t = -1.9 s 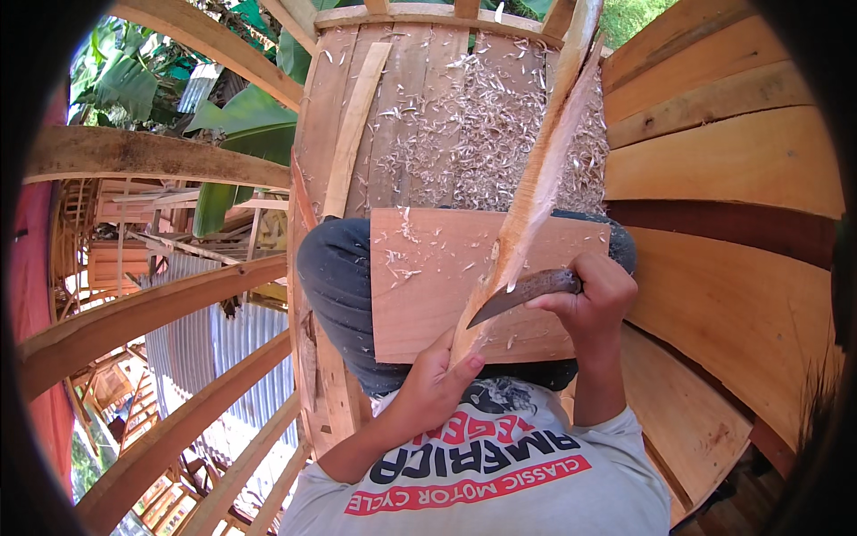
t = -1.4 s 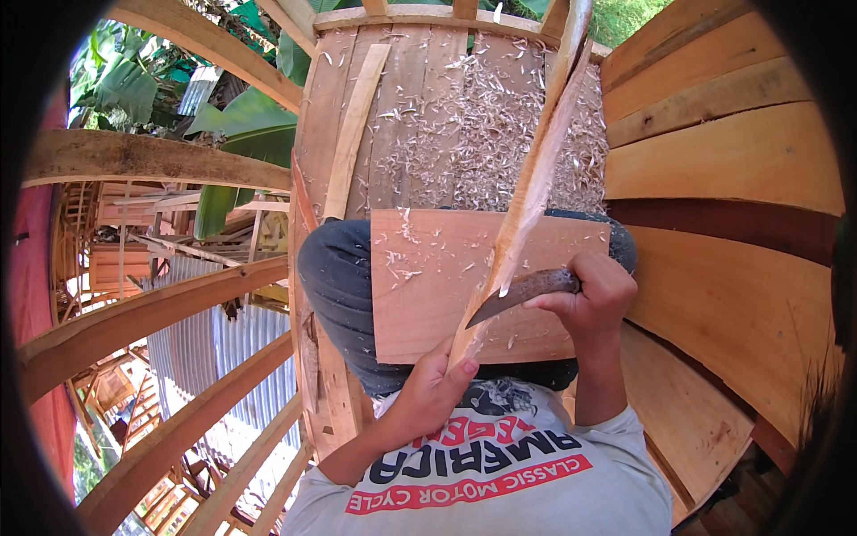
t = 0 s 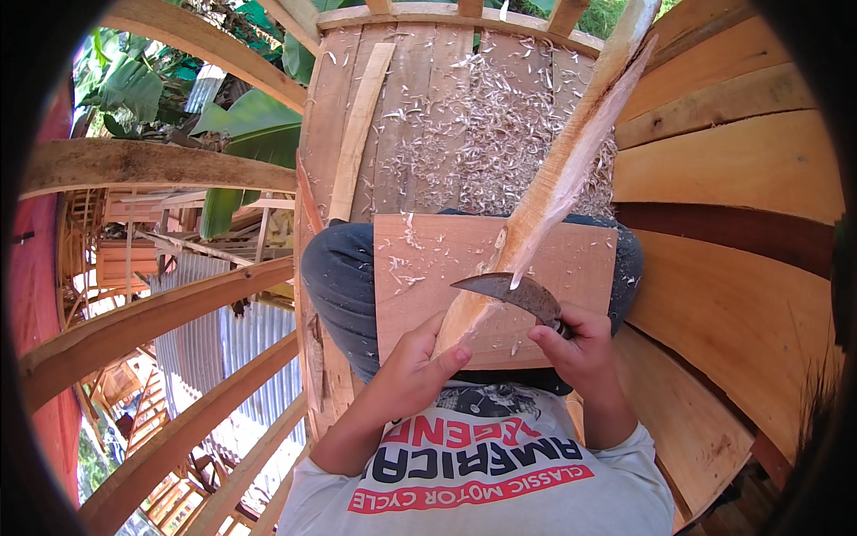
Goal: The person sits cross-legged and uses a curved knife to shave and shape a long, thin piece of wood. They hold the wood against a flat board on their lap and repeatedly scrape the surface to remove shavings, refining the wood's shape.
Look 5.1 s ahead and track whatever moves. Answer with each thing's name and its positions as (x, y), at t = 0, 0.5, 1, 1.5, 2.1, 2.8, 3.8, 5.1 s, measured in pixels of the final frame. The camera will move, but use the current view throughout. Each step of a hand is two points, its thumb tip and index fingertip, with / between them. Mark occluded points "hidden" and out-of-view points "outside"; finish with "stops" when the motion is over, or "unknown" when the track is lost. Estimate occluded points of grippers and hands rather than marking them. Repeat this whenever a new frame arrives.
long split wooden stick: (552, 192) (554, 192) (561, 197) (557, 212) (571, 200) (552, 191) (576, 185) (589, 184)
curved knife: (522, 293) (550, 281) (520, 288) (660, 225) (529, 285) (525, 293) (521, 306) (531, 304)
left hand: (472, 346)/(476, 319) (476, 348)/(479, 330) (482, 348)/(486, 320) (477, 352)/(481, 371) (492, 349)/(500, 344) (485, 347)/(481, 369) (487, 366)/(491, 340) (512, 360)/(505, 345)
right hand: (524, 332)/(535, 332) (546, 331)/(550, 331) (520, 328)/(537, 326) (608, 264)/(610, 274) (540, 316)/(553, 312) (539, 327)/(554, 326) (530, 333)/(550, 331) (557, 319)/(572, 318)

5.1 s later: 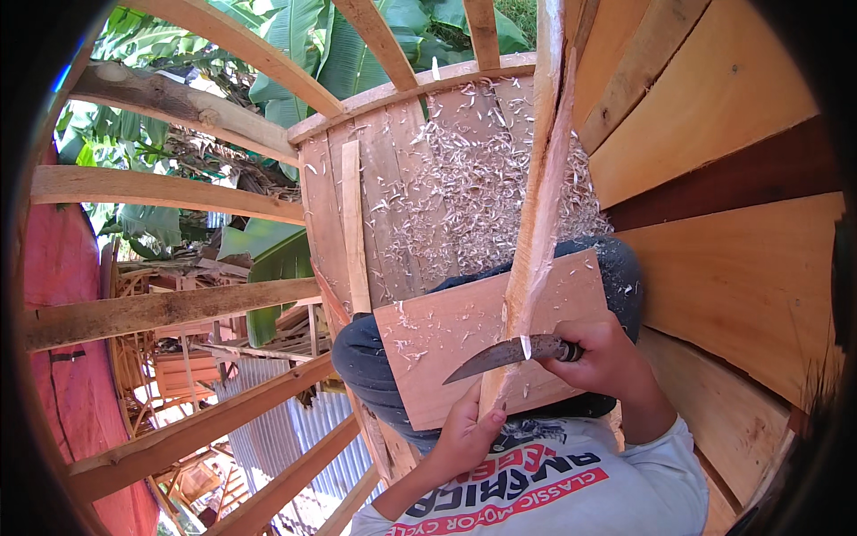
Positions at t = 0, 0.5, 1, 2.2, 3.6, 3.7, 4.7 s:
long split wooden stick: (538, 221) (527, 218) (533, 225) (513, 205) (513, 210) (515, 211) (524, 222)
curved knife: (513, 351) (505, 370) (510, 343) (513, 336) (519, 329) (510, 348) (503, 326)
left hand: (500, 405)/(507, 390) (494, 395)/(489, 403) (497, 398)/(499, 371) (490, 392)/(493, 365) (485, 390)/(486, 396) (486, 391)/(485, 396) (495, 387)/(494, 375)
right hand: (541, 358)/(557, 351) (535, 367)/(544, 359) (522, 361)/(529, 355) (509, 375)/(520, 370) (532, 366)/(542, 383) (526, 385)/(538, 401) (520, 360)/(538, 383)

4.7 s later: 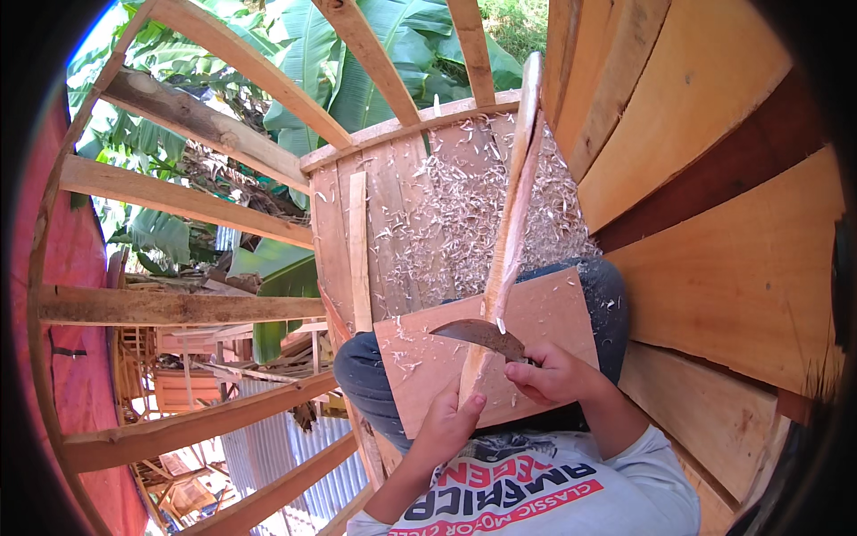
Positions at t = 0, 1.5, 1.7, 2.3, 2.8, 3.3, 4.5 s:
long split wooden stick: (509, 244) (564, 254) (539, 239) (517, 238) (478, 240) (486, 224) (490, 220)
curved knife: (490, 336) (540, 319) (526, 341) (507, 318) (483, 382) (514, 313) (509, 298)
left hand: (483, 392)/(484, 384) (511, 402)/(506, 379) (507, 391)/(505, 373) (491, 387)/(495, 367) (466, 392)/(476, 374) (470, 379)/(478, 353) (484, 374)/(493, 350)
right hand: (505, 367)/(524, 389) (546, 358)/(555, 370) (541, 377)/(551, 387) (517, 355)/(528, 376) (504, 414)/(526, 416) (515, 349)/(522, 363) (517, 338)/(533, 361)

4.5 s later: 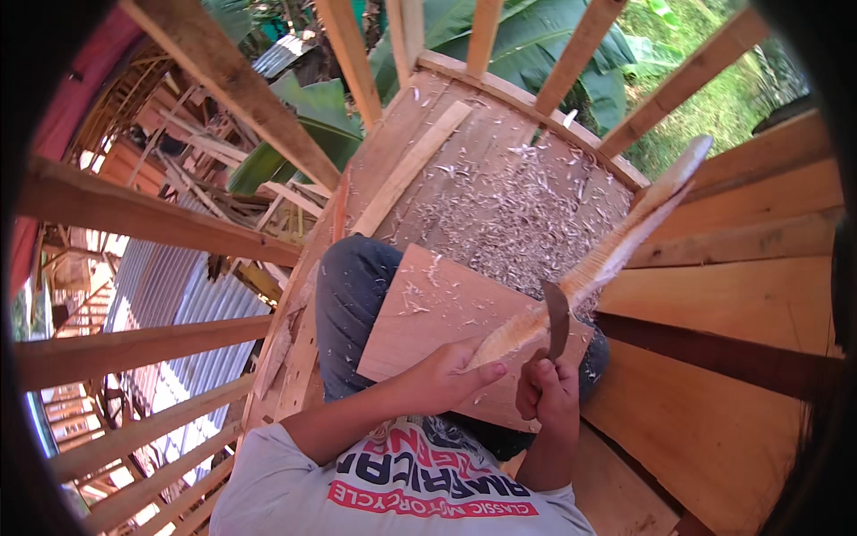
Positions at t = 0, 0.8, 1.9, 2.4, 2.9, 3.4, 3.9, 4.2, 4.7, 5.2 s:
long split wooden stick: (605, 259) (595, 258) (600, 272) (592, 277) (585, 277) (603, 323) (601, 319) (588, 307) (600, 336) (587, 308)
curved knife: (557, 322) (624, 343) (547, 341) (546, 347) (518, 371) (655, 369) (578, 381) (516, 385) (663, 364) (542, 363)
left hand: (505, 369)/(511, 351) (497, 357)/(493, 366) (495, 366)/(477, 387) (496, 376)/(497, 373) (492, 375)/(491, 374) (500, 403)/(498, 394) (499, 409)/(496, 395) (495, 397)/(497, 376) (496, 414)/(490, 400) (491, 396)/(492, 374)
right hand: (540, 357)/(534, 384) (592, 369)/(577, 390) (536, 367)/(532, 380) (530, 382)/(526, 391) (523, 401)/(524, 412) (610, 374)/(602, 392) (560, 367)/(551, 387) (515, 403)/(521, 421) (619, 361)/(608, 376) (524, 379)/(526, 387)

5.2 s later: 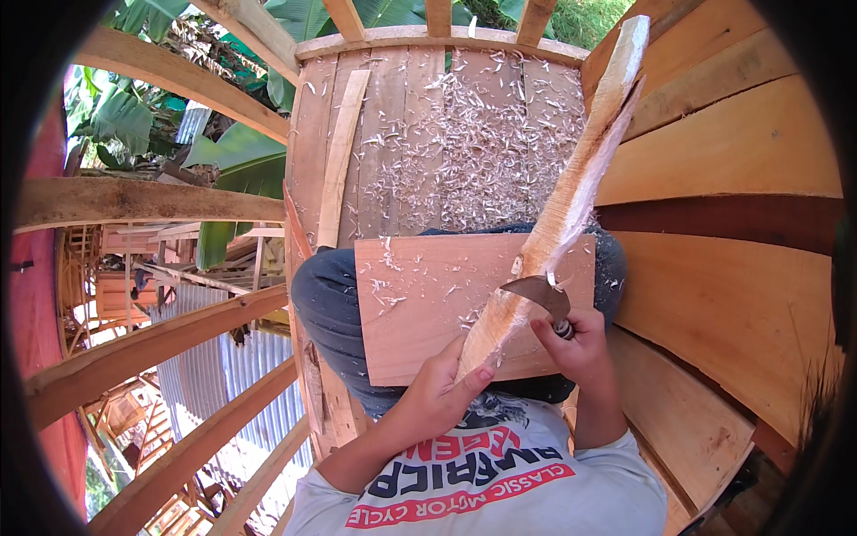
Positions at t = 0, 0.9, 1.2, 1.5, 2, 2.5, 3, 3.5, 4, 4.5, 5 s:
long split wooden stick: (562, 218) (560, 231) (542, 230) (509, 266) (507, 284) (507, 303) (505, 304) (493, 297) stops
curved knife: (545, 295) (528, 316) (515, 308) (495, 322) (492, 350) (467, 374) (477, 373) (502, 355) (470, 368) (467, 372) (464, 372)
left hand: (492, 364)/(492, 334) (499, 396)/(483, 348) (483, 406)/(468, 349) (461, 423)/(453, 391) (450, 423)/(448, 387) (432, 437)/(435, 418) stops
right hand: (532, 321)/(540, 326) (525, 360)/(534, 364) (514, 345)/(519, 340) (514, 353)/(519, 353) (508, 391)/(504, 391) (472, 414)/(474, 422) (478, 413)/(479, 415) (488, 403)/(494, 411) (474, 406)/(482, 413) (471, 416)/(477, 421) (474, 413)/(476, 420)

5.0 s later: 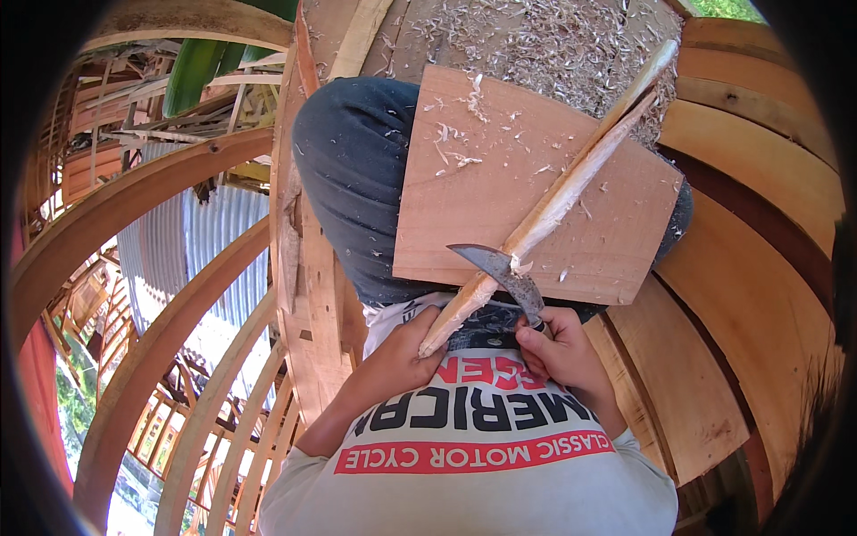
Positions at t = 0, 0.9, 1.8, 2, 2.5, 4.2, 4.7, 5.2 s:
long split wooden stick: (557, 202) (555, 207) (555, 187) (551, 188) (545, 187) (625, 13) (657, 37) (711, 46)
curved knife: (510, 276) (701, 255) (496, 293) (509, 269) (696, 250) (636, 198) (674, 160) (692, 191)
left hand: (449, 348)/(448, 322) (448, 352)/(452, 329) (454, 347)/(450, 322) (454, 347)/(449, 324) (451, 349)/(447, 330) (505, 235)/(503, 159) (527, 253)/(520, 168) (605, 273)/(581, 176)
right hand: (516, 331)/(512, 338) (647, 268)/(636, 276) (514, 336)/(520, 346) (520, 316)/(523, 331) (649, 271)/(634, 284) (614, 264)/(635, 230) (653, 236)/(664, 216) (658, 262)/(674, 231)

